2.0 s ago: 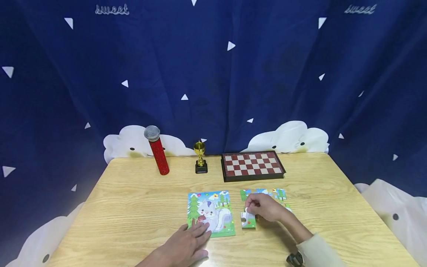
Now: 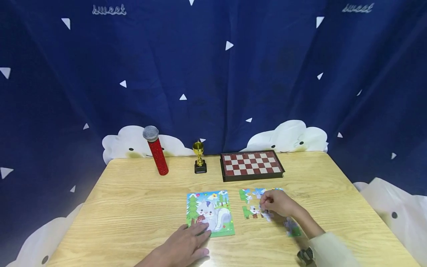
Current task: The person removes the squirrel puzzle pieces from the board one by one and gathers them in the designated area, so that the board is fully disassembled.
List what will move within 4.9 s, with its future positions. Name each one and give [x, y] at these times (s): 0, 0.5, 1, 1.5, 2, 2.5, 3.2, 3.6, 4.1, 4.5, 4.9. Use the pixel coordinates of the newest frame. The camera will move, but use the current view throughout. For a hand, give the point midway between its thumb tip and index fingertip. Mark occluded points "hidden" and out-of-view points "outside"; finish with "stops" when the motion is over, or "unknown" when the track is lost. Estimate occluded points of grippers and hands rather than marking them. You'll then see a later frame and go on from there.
puzzle piece with white squirrel body: [213, 227] [213, 227] [213, 227] [211, 228] [210, 228] [217, 223] [255, 220] [266, 227] [272, 230] stops
left hand: [212, 240] [207, 239] [203, 241] stops
right hand: [264, 205] [225, 209] [218, 221] [217, 222] [216, 220] [224, 215] [260, 213] [271, 219] [277, 222] [266, 215] [237, 212]

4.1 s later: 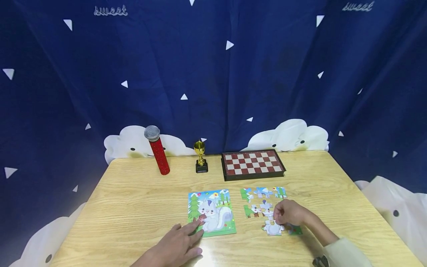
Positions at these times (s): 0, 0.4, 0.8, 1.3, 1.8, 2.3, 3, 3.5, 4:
green corner puzzle piece with tree trunk and acorn: [193, 220] [193, 220] [193, 220] [193, 220] [193, 220] [194, 225] [195, 224] [197, 219] [236, 218]
left hand: [205, 240] [206, 240] [205, 239] [198, 236] [195, 238] stops
right hand: [278, 221] [268, 214] [239, 211] [209, 214] [203, 220] [201, 216] [201, 216] [208, 211] [240, 210]

